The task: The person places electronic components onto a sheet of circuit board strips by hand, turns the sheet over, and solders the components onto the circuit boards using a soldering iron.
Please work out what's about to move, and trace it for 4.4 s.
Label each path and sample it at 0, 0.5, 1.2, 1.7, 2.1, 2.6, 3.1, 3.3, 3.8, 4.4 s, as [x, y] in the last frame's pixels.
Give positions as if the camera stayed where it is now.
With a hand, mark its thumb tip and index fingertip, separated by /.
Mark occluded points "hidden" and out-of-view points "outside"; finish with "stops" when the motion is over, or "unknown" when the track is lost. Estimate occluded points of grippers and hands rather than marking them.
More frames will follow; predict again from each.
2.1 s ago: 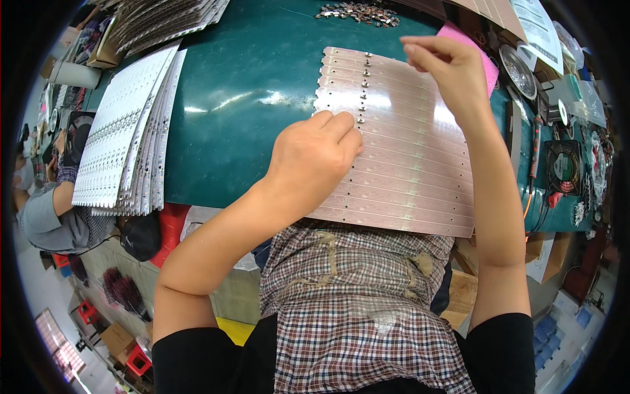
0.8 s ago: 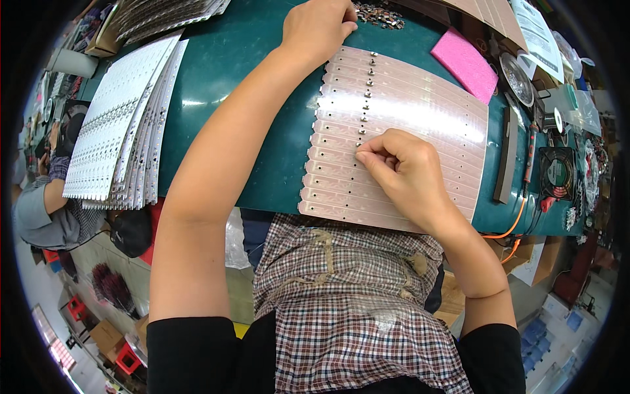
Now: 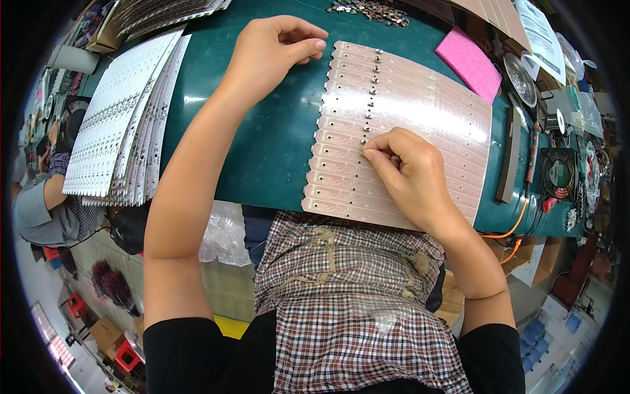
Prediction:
small metal electronic component: [325, 40] [324, 62] [357, 155] [362, 162] [361, 164] stops
small metal electronic component: hidden hidden hidden [409, 27] [425, 73] [363, 177] [355, 180] stops
left hand: [321, 44]/[320, 36] [318, 66]/[318, 54] [337, 154]/[343, 147] [344, 159]/[347, 152] [343, 162]/[345, 157] [344, 161]/[348, 153] [317, 90]/[313, 84] [321, 51]/[315, 46] [333, 10]/[327, 6] [329, 44]/[325, 45]
right hand: [370, 154]/[372, 150] [366, 161]/[372, 159] [398, 20]/[405, 20] [411, 28]/[412, 31] [429, 74]/[422, 68] [369, 179]/[371, 175] [365, 181]/[366, 177] [361, 183]/[365, 181] [369, 181]/[372, 178] [388, 18]/[397, 20]

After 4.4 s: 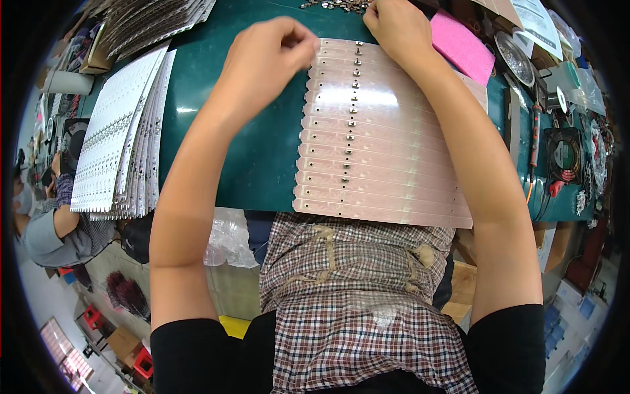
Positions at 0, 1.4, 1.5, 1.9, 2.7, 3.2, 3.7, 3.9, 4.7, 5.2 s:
sheet of circuit board strips, pink back and white front: [391, 132] [391, 132] [391, 132] [391, 132] [391, 132] [395, 128] [403, 121] [417, 116] [407, 23] [494, 218]
small metal electronic component: [317, 42] [346, 182] [345, 182] [344, 181] [344, 181] [344, 181] hidden hidden hidden hidden
small metal electronic component: hidden [400, 125] [383, 154] [346, 185] [346, 187] [346, 184] hidden hidden hidden hidden
left hand: [310, 44]/[306, 46] [336, 182]/[337, 178] [334, 182]/[335, 178] [325, 183]/[329, 171] [315, 196]/[322, 176] [318, 192]/[322, 173] [317, 188]/[304, 169] [296, 179]/[286, 164] [247, 92]/[255, 85] [354, 23]/[360, 13]
right hand: [371, 11]/[381, 12] [406, 129]/[403, 123] [387, 159]/[385, 155] [354, 188]/[358, 184] [352, 191]/[358, 190] [380, 183]/[387, 174] [493, 147]/[488, 141] [535, 138]/[511, 109] [558, 90]/[563, 76] [566, 240]/[563, 213]

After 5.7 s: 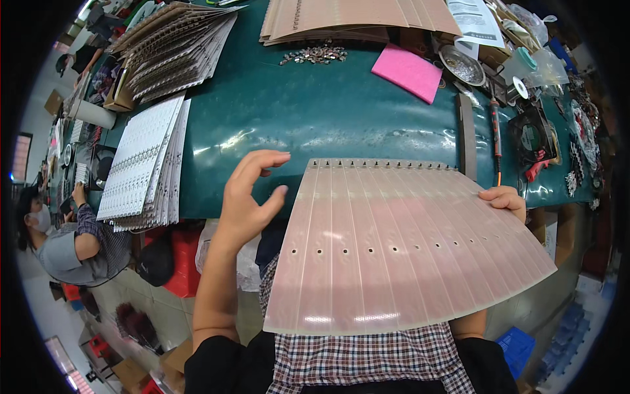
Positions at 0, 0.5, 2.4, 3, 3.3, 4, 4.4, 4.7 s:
sheet of circuit board strips, pink back and white front: [399, 236] [400, 243] [389, 249] [388, 253] [389, 253] [394, 131] stops
left hand: [278, 185]/[285, 158] [308, 177]/[311, 164] [287, 191]/[282, 169] [291, 190]/[284, 171] [292, 191]/[285, 171] [316, 128]/[308, 128] [331, 122]/[327, 117] [328, 122]/[320, 105]
right hand: [486, 211]/[492, 202] [479, 218]/[493, 203] [452, 190]/[455, 167] [453, 187]/[458, 167] [452, 190]/[462, 165] [466, 165]/[469, 155] [452, 156]/[457, 150] [449, 150]/[460, 140]

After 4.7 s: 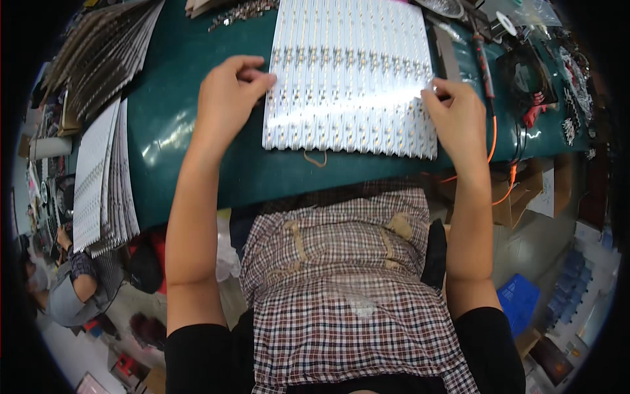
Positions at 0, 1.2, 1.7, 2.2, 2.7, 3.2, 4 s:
thin solder wire: hidden [270, 333] [304, 392] [302, 385] [340, 357] [339, 359] [350, 277]
left hand: [270, 78]/[260, 62] [287, 361]/[287, 358] unknown
right hand: [425, 91]/[437, 78] [305, 303]/[258, 314] [392, 367]/[382, 355] [573, 295]/[570, 271] [552, 350]/[549, 343] [417, 362]/[420, 351] [396, 279]/[400, 273]

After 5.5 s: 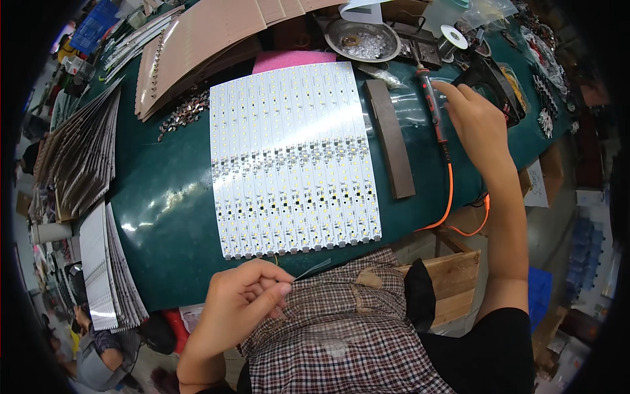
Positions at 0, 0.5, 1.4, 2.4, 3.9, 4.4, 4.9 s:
thin solder wire: [300, 276] [279, 272] [281, 267] [289, 266] [343, 222] [364, 212] [370, 203]
gray and red soldering iron with orange cord: [432, 105] [457, 113] [435, 115] [472, 106] [477, 108] [497, 219] [461, 242]
left hand: [287, 287]/[289, 281] [268, 279]/[268, 276] [271, 275]/[266, 272] [277, 276]/[276, 272] [330, 226]/[324, 229] [351, 217]/[348, 216] [354, 214]/[360, 207]
right hand: [448, 109]/[438, 91] [435, 97]/[434, 80] [424, 103]/[423, 87] [463, 80]/[458, 87] [462, 84]/[459, 82] [477, 174]/[490, 175] [435, 219]/[447, 223]

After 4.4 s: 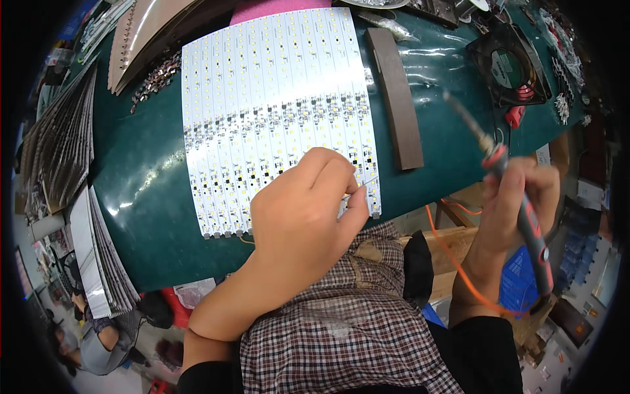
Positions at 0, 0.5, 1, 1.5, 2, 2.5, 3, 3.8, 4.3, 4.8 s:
thin solder wire: [362, 185] [370, 173] [369, 172] [369, 171] [370, 170] [369, 169] [370, 168] [353, 170] stops
gray and red soldering iron with orange cord: [520, 212] [474, 229] [468, 225] [466, 223] [467, 225] [469, 223] [470, 224] [458, 228] stops
left hand: [347, 190]/[343, 190] [351, 185]/[358, 178] [349, 182]/[357, 173] [349, 181]/[357, 172] [350, 180]/[356, 172] [352, 178]/[357, 170] [350, 176]/[356, 169] [338, 179]/[338, 180] stops
right hand: [502, 154]/[516, 157] [446, 199]/[460, 204] [437, 197]/[451, 203] [435, 198]/[449, 201] [437, 200]/[450, 203] [439, 197]/[453, 202] [442, 198]/[455, 201] [429, 206]/[444, 206] [418, 205]/[436, 204] [420, 205]/[438, 205]

